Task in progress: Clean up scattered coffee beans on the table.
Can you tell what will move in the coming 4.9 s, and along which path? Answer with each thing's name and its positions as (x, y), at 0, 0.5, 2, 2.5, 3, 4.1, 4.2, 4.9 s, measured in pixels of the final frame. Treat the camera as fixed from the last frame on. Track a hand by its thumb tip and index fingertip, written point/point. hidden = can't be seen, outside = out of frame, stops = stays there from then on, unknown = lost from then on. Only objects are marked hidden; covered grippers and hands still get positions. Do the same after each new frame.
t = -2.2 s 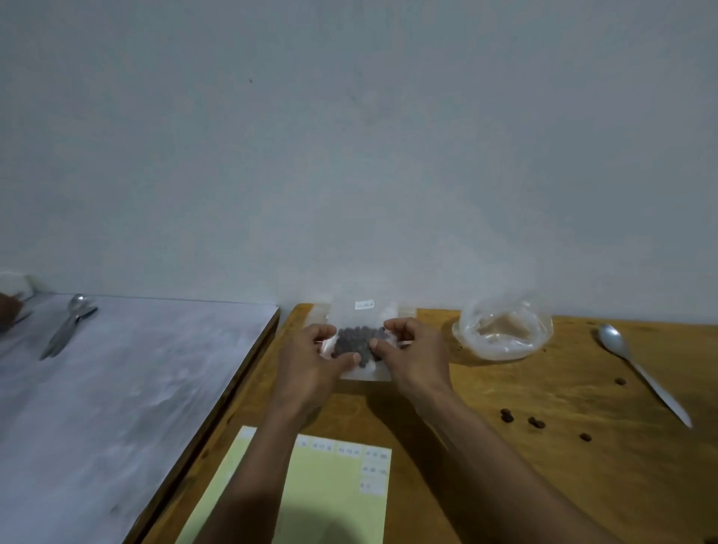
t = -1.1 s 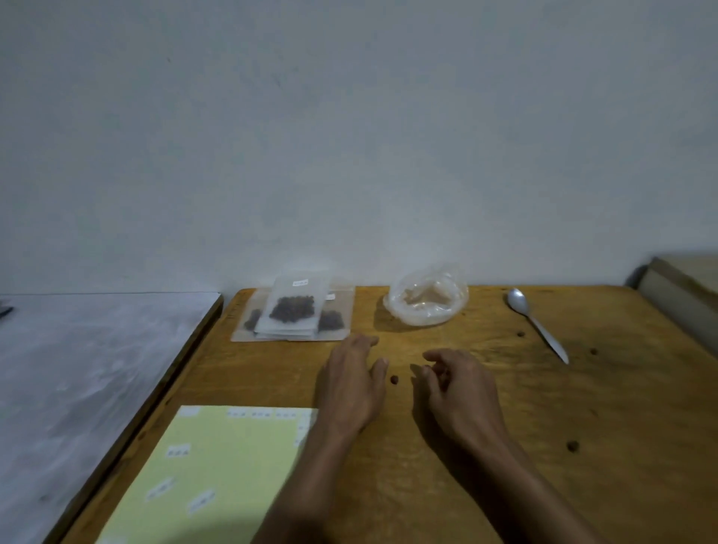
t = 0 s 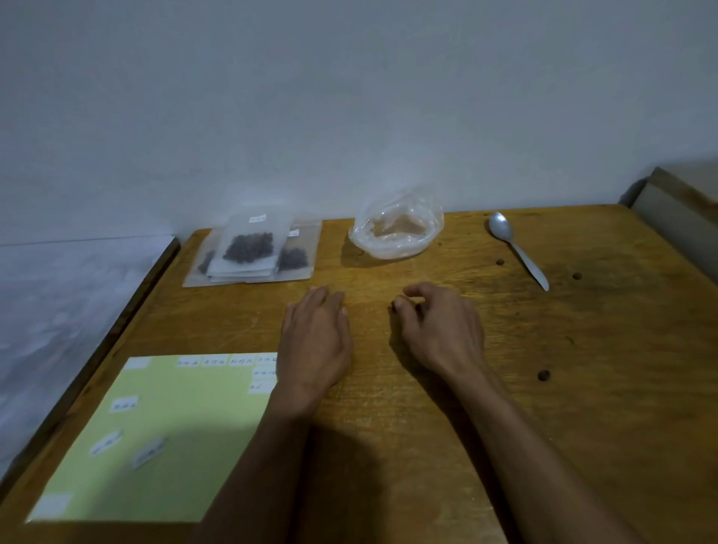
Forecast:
left hand: (340, 307)/(340, 290) (341, 307)/(340, 288) (401, 310)/(392, 287) (399, 310)/(390, 287) (398, 310)/(388, 288) (477, 308)/(457, 287) (481, 303)/(457, 281) (481, 298)/(455, 275)
right hand: (400, 294)/(403, 289) (406, 286)/(405, 297) (447, 283)/(430, 293) (448, 279)/(435, 288) (451, 301)/(454, 307) (534, 368)/(536, 369) (546, 341)/(549, 354) (505, 257)/(506, 266)

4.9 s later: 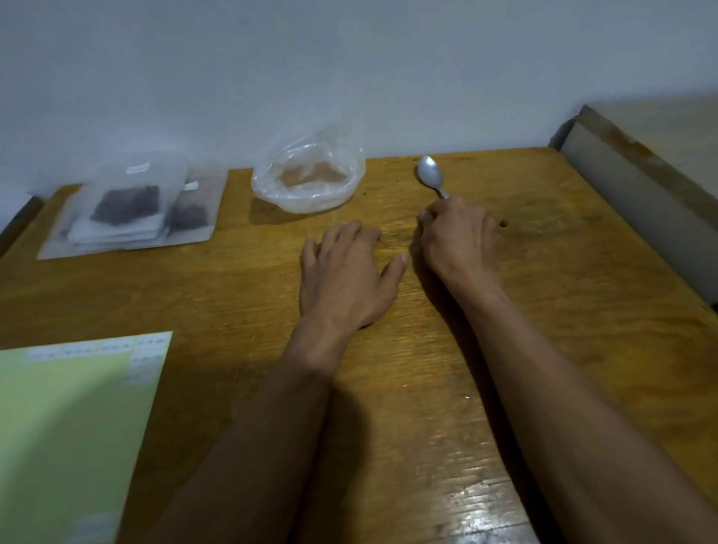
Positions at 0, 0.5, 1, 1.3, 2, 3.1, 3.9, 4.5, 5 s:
empty clear plastic bag: (309, 174) (309, 174) (309, 174) (309, 174) (309, 174) (309, 174) (309, 174) (311, 179) (541, 282)
left hand: (403, 252)/(378, 228) (401, 251)/(375, 227) (402, 252)/(375, 229) (403, 254)/(375, 232) (549, 350)/(536, 324) outside (388, 297)/(377, 245) (269, 171)/(263, 154) (472, 224)/(477, 237)
right hand: (430, 205)/(432, 216) (451, 210)/(440, 210) (505, 207)/(505, 224) (501, 212)/(500, 234) (611, 343)/(616, 352) outside (422, 291)/(433, 267) (349, 171)/(361, 144) (609, 276)/(654, 243)

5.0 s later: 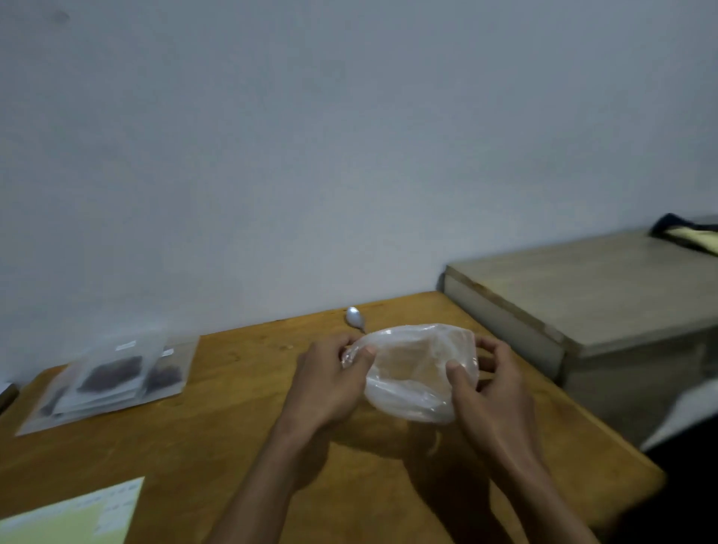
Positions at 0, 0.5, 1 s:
empty clear plastic bag: (415, 371) outside outside
left hand: (370, 343)/(376, 350) outside outside
right hand: (450, 362)/(463, 339) outside outside

